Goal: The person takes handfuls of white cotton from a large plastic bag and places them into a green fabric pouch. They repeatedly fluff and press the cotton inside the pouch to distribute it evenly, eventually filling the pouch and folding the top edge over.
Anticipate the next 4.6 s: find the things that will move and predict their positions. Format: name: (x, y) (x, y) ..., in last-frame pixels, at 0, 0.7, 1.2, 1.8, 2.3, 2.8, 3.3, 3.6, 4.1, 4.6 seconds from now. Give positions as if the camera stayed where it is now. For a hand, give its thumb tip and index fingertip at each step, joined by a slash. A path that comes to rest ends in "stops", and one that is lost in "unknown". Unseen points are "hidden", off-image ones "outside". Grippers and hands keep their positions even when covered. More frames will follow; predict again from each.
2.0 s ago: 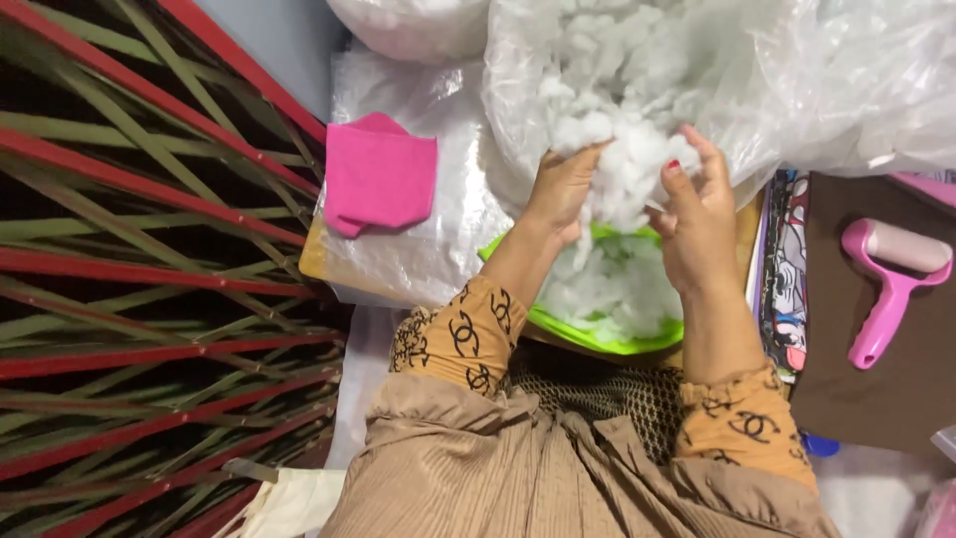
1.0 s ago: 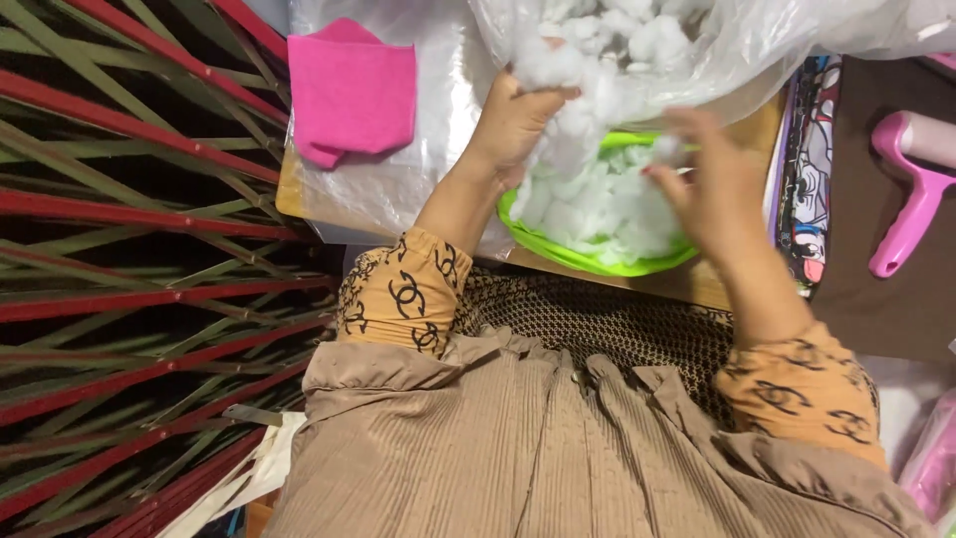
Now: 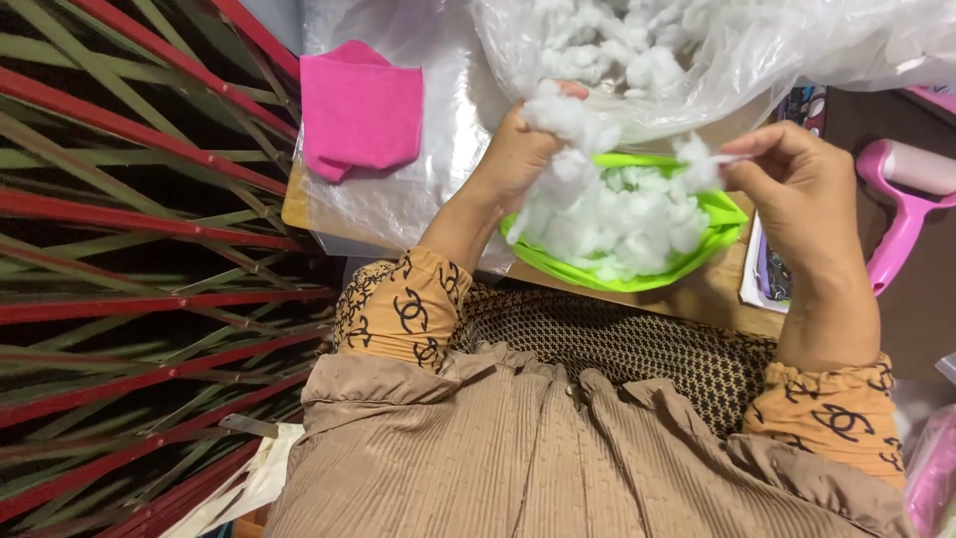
large handful of white cotton: (571, 134) (615, 150) (605, 148) (620, 155) (592, 147) (596, 136) (631, 166) (624, 110) (599, 160) (624, 165)
left hand: (576, 141)/(584, 91) (635, 157)/(640, 146) (616, 161)/(620, 115) (650, 184)/(648, 128) (609, 165)/(610, 141) (621, 161)/(611, 109) (647, 139)/(649, 137) (648, 129)/(631, 78) (619, 191)/(617, 155) (630, 213)/(636, 121)
right hand: (723, 169)/(727, 145) (602, 209)/(625, 151) (691, 179)/(704, 164) (646, 180)/(670, 164) (711, 158)/(730, 142) (646, 249)/(636, 187) (650, 181)/(639, 166) (751, 176)/(740, 144) (600, 236)/(597, 217) (626, 183)/(633, 156)

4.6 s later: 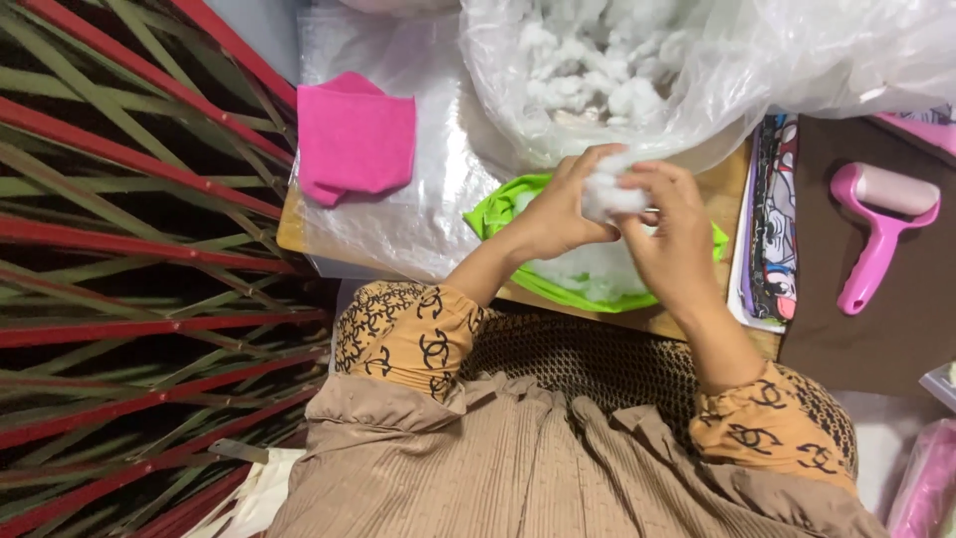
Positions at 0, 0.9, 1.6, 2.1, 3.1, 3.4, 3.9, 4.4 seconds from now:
large handful of white cotton: (612, 191) (628, 202) (598, 217) (597, 211) (602, 174) (597, 230) (597, 218) (621, 204)
left hand: (619, 237)/(623, 149) (607, 223)/(615, 185) (561, 229)/(584, 196) (604, 248)/(624, 146) (595, 195)/(602, 146) (577, 246)/(596, 227) (578, 225)/(581, 186) (607, 199)/(610, 180)
right hand: (614, 208)/(620, 182) (712, 218)/(707, 201) (629, 261)/(625, 204) (611, 219)/(609, 182) (665, 202)/(662, 191) (602, 257)/(597, 210) (634, 248)/(635, 193) (656, 207)/(654, 182)

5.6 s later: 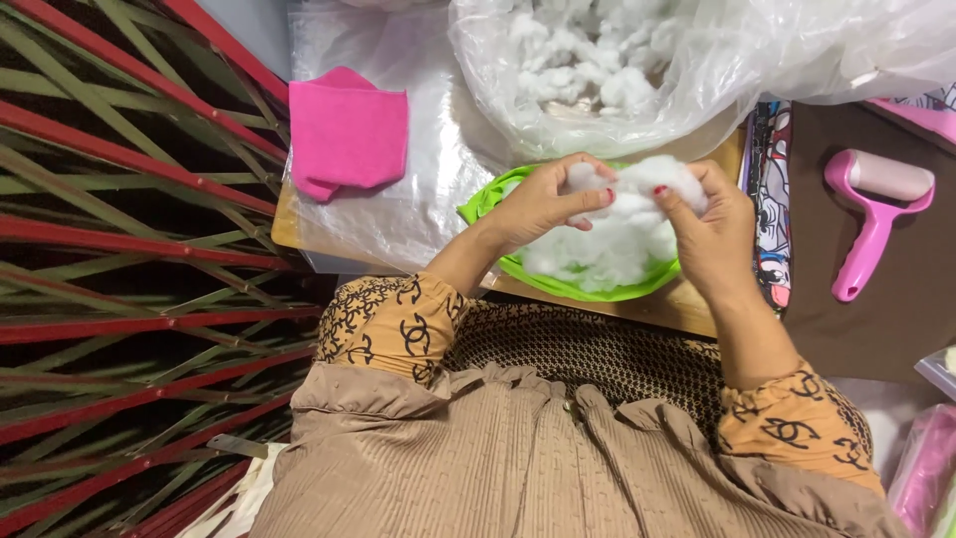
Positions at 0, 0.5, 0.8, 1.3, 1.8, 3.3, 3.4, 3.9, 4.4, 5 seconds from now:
large handful of white cotton: (635, 191) (601, 189) (591, 223) stops
left hand: (611, 200)/(613, 177) (566, 185)/(575, 170) (573, 256)/(572, 227) (560, 232)/(570, 198) (541, 213)/(537, 204) (499, 189)/(497, 191) (534, 195)/(532, 183) (627, 270)/(632, 227) (596, 250)/(603, 217) (496, 197)/(486, 195)
right hand: (656, 186)/(666, 184) (728, 157)/(738, 143) (596, 254)/(587, 210) (613, 263)/(609, 208) (569, 249)/(579, 225) (552, 256)/(535, 227) (584, 249)/(567, 216) (694, 219)/(705, 223) (628, 236)/(637, 209) (704, 192)/(717, 182)

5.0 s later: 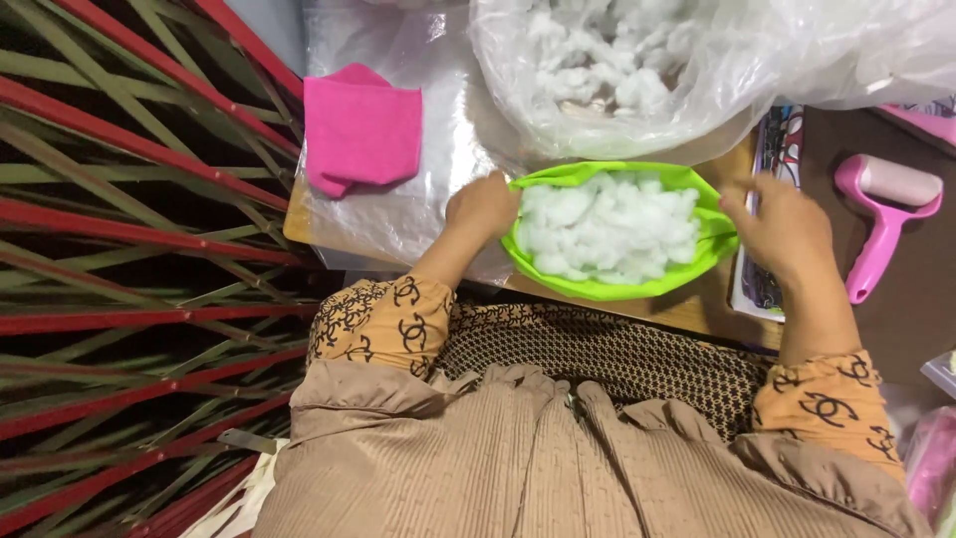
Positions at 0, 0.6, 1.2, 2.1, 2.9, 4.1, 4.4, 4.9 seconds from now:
green fabric pouch: (615, 230) (645, 226) (648, 214) (654, 229) (683, 200) (665, 217) (673, 216) (661, 220)
left hand: (514, 195)/(502, 194) (546, 181)/(527, 179) (569, 207)/(553, 191) (544, 223)/(575, 179) (548, 164)/(568, 162) (516, 212)/(556, 175) (557, 180)/(560, 175) (515, 191)/(537, 174)
right hand: (722, 194)/(733, 184) (740, 228)/(741, 207) (766, 199)/(735, 194) (780, 215)/(755, 197) (852, 167)/(799, 143) (809, 188)/(797, 176) (815, 185)/(813, 197) (802, 190)/(773, 193)

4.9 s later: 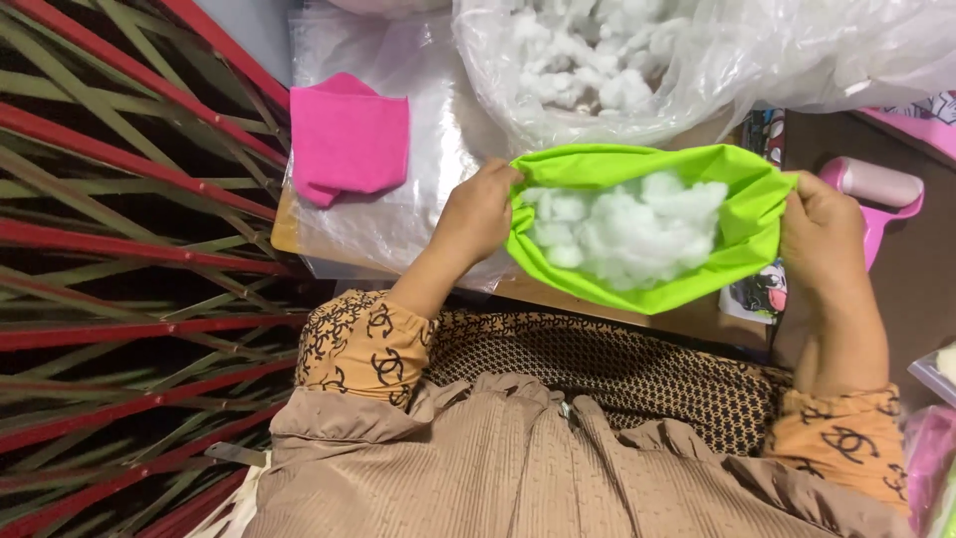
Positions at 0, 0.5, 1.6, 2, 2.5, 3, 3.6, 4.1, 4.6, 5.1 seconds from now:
green fabric pouch: (645, 226) (628, 239) (661, 217) (636, 217) (640, 217) (615, 236) (611, 237) (593, 246) stops
left hand: (500, 199)/(522, 181) (501, 230)/(531, 196) (545, 203)/(553, 156) (520, 184)/(545, 167) (519, 225)/(533, 162) (539, 244)/(531, 205) (521, 240)/(535, 186) (596, 245)/(595, 176) (580, 263)/(580, 212) (587, 260)/(583, 210)
right hand: (782, 194)/(754, 197) (759, 216)/(739, 212) (747, 230)/(750, 182) (754, 230)/(736, 190) (731, 246)/(754, 183) (718, 270)/(707, 203) (692, 272)/(696, 213) (590, 235)/(600, 185) (579, 254)/(594, 210) (579, 240)/(601, 216)

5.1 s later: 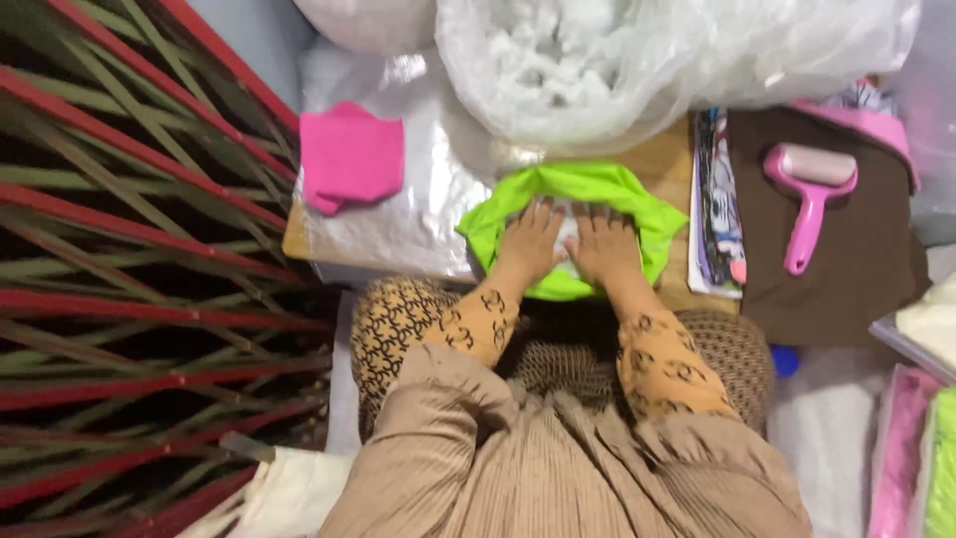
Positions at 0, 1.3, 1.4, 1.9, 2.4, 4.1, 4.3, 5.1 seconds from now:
small clump of white cotton: hidden (561, 63) (568, 89) (564, 67) (584, 138) hidden hidden (591, 239)
large clear plastic bag of cotton: (568, 60) (568, 60) (568, 60) (568, 60) (568, 60) (568, 165) (570, 148) (580, 76)
left hand: (570, 257)/(563, 213) (556, 91)/(545, 69) (551, 112)/(549, 88) (543, 111)/(548, 95) (572, 168)/(579, 161) (519, 192)/(517, 174) (531, 202)/(531, 188) (571, 243)/(576, 208)
right hand: (560, 238)/(580, 217) (558, 90)/(582, 38) (569, 123)/(590, 95) (595, 95)/(590, 94) (559, 159)/(588, 117) unknown

